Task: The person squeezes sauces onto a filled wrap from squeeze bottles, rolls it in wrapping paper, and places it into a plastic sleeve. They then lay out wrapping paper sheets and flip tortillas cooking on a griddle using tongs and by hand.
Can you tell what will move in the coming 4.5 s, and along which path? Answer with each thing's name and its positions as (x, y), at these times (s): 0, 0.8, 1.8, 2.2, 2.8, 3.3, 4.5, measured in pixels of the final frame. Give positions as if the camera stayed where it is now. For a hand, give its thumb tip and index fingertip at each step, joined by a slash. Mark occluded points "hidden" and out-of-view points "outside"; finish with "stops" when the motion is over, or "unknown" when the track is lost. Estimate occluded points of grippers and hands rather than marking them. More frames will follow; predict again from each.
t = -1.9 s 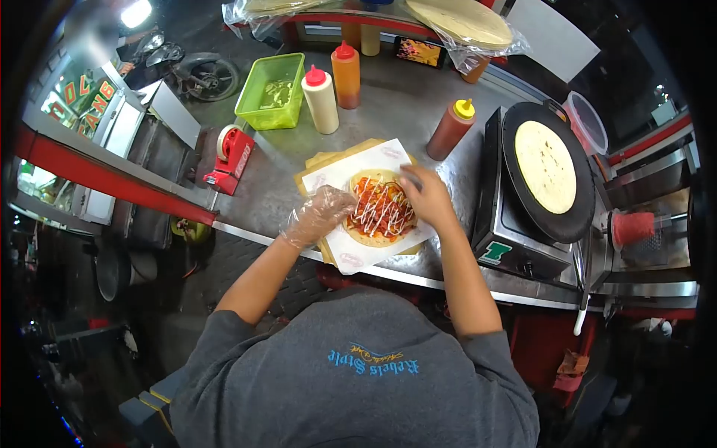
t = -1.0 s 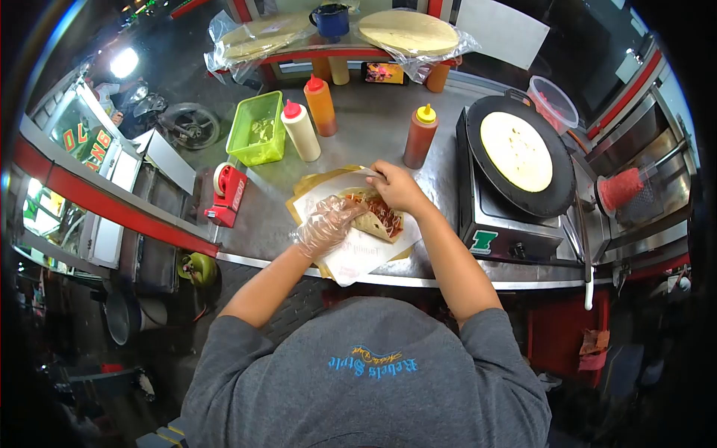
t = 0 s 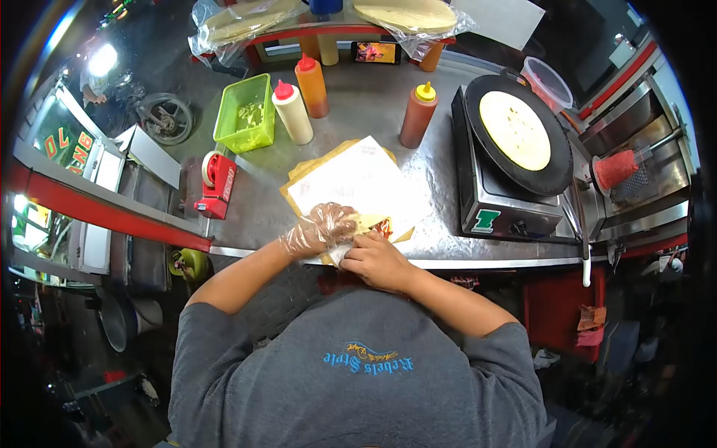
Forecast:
white printed wrapping paper: (353, 196) (361, 183) (352, 186) (355, 208) (346, 206) (342, 196) (359, 188)
left hand: (346, 239)/(350, 226) (357, 198)/(348, 201) (318, 211)/(311, 207) (330, 246)/(325, 225) (328, 204)/(327, 190) (341, 212)/(334, 192) (335, 217)/(329, 194)
right hand: (353, 271)/(345, 265) (361, 223)/(357, 210) (365, 204)/(364, 198) (364, 235)/(357, 223) (358, 185)/(359, 181) (352, 193)/(348, 183) (351, 200)/(368, 215)

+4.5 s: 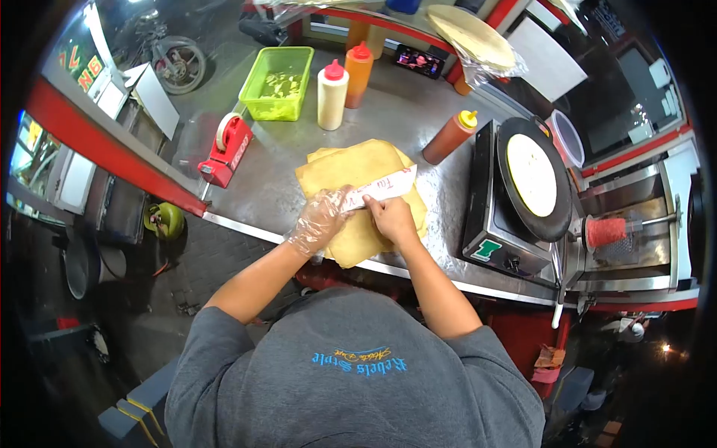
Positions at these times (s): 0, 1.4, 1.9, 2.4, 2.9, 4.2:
white printed wrapping paper: (376, 189) (363, 191) (350, 192) (357, 188) (366, 191) (357, 194)
left hand: (347, 212)/(348, 188) (354, 225)/(355, 221) (343, 229)/(346, 224) (351, 218)/(352, 218) (354, 221)/(346, 219) (340, 214)/(336, 205)
right hand: (367, 199)/(380, 219) (381, 214)/(389, 206) (198, 161)/(200, 161) (269, 210)/(265, 206) (366, 179)/(372, 164) unknown

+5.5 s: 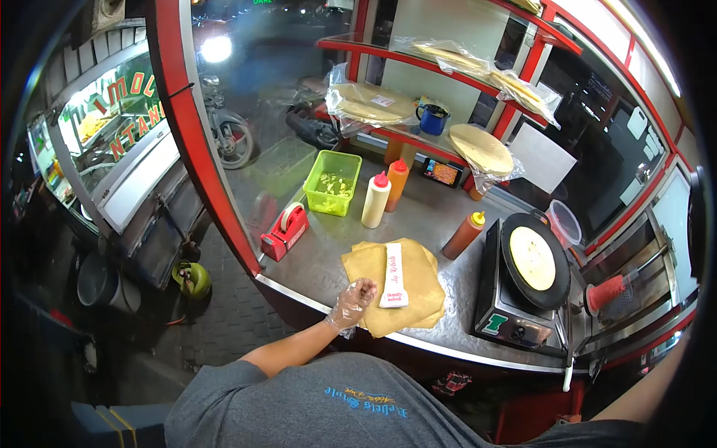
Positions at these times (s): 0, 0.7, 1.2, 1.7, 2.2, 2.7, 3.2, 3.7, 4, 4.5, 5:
white printed wrapping paper: (393, 276) (393, 276) (393, 276) (393, 276) (393, 276) (393, 276) (393, 276) (393, 276) (395, 268) (426, 300) (422, 280)
clear plastic bag: hidden hidden hidden (437, 73) (367, 257) (391, 283) (371, 290) (366, 296) (350, 257) (395, 265) (417, 275)
left hand: (374, 291)/(372, 287) (375, 291)/(372, 288) (374, 290)/(372, 287) (362, 285)/(361, 279) (368, 284)/(347, 228) (314, 254)/(331, 258) (379, 317)/(378, 292) (331, 284)/(333, 285) (332, 253)/(329, 240) (391, 250)/(384, 242) (408, 295)/(409, 284)
right hand: (567, 57)/(566, 50) (536, 42)/(536, 37) (525, 35)/(525, 32) (477, 118)/(479, 111) (370, 265)/(364, 262) (453, 276)/(443, 277) (391, 301)/(390, 305) (402, 308)/(405, 307) (386, 287)/(401, 266) (444, 321)/(434, 288) (414, 306)/(433, 285)

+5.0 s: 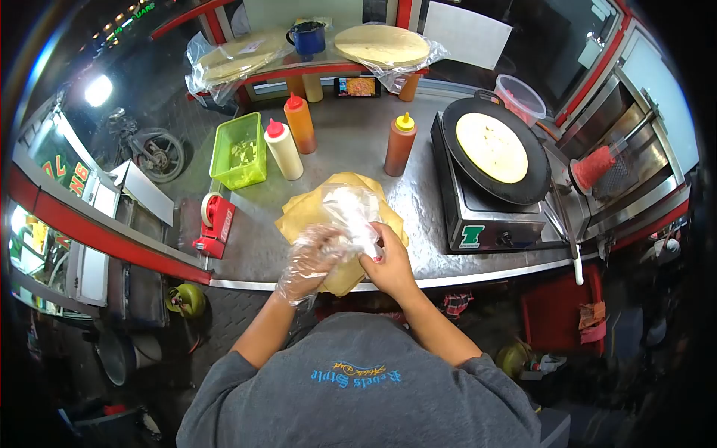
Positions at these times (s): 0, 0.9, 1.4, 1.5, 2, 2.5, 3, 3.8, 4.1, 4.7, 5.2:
white printed wrapping paper: (358, 222) (342, 218) (353, 224) (349, 230) (206, 30) hidden hidden hidden hidden hidden hidden
clear plastic bag: (350, 218) (349, 211) (347, 212) (347, 217) (201, 9) (189, 7) outside stops
metal tongs: (555, 222) (555, 222) (555, 222) (555, 222) (555, 222) (555, 222) (552, 212) (522, 122) (568, 112) (558, 167) (547, 171)
brown-spotted round tortilla: hidden hidden hidden hidden hidden hidden hidden hidden (520, 138) (513, 154) (506, 153)
left hand: (344, 247)/(340, 234) (334, 260)/(325, 243) (361, 223)/(358, 195) (359, 226)/(362, 213) outside outside (350, 248)/(347, 232) (455, 275)/(456, 266) (400, 268)/(398, 261) (348, 250)/(341, 254) (352, 250)/(346, 255)
right hand: (362, 253)/(374, 221) (387, 231)/(392, 231) (361, 201)/(360, 193) (359, 221)/(358, 212) (395, 252)/(395, 249) (403, 269)/(402, 265) (556, 222)/(564, 215) (539, 130)/(538, 138) (584, 128)/(578, 136) (573, 185)/(573, 176) (561, 185)/(564, 172)

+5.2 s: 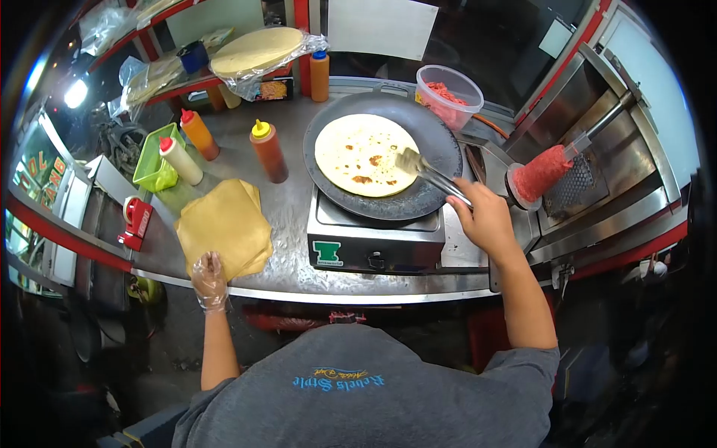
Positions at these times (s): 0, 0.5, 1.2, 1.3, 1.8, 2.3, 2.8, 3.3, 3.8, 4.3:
metal tongs: (432, 176) (430, 160) (411, 173) (427, 151) (426, 151) (384, 159) (398, 187) (410, 160) (464, 122) (396, 122)
brown-spotted round tortilla: (366, 155) (374, 152) (374, 152) (374, 152) (372, 151) (366, 150) (362, 149) (364, 150) (363, 150) (350, 151)
right hand: (452, 195)/(462, 176) (439, 203)/(447, 184) (430, 192)/(436, 175) (433, 188)/(441, 173) (438, 187)/(445, 172) (404, 176)/(407, 160) (422, 197)/(425, 179) (428, 183)/(434, 165) (479, 144)/(477, 146) (440, 133)/(432, 133)

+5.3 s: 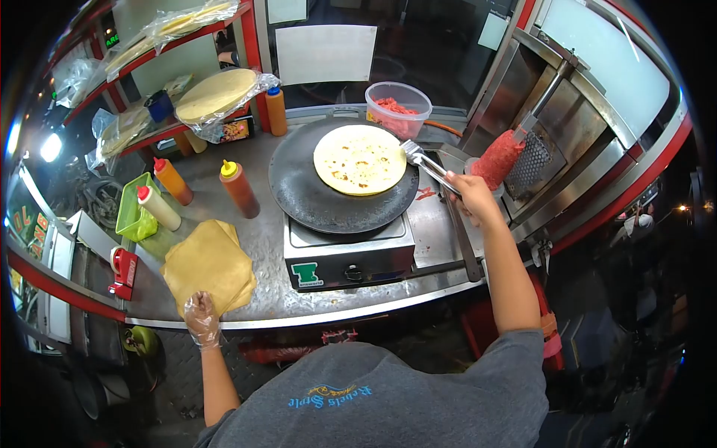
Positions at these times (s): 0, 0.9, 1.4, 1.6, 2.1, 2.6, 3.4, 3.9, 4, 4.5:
metal tongs: (432, 168) (428, 179) (402, 166) (385, 163) (384, 174) (385, 177) (404, 127) (394, 130) (409, 135) (405, 119)
brown-spotted round tortilla: (360, 159) (333, 179) (333, 179) (320, 177) (314, 182) (316, 182) (346, 139) (339, 134) (344, 123) (341, 136)
right hand: (447, 173)/(450, 193) (451, 181)/(447, 194) (424, 168)/(425, 181) (399, 170)/(401, 166) (402, 192)/(406, 175) (406, 185)/(406, 193) (419, 133)/(424, 129) (414, 140)/(414, 149) (428, 139)/(430, 149) (423, 137)/(426, 114)

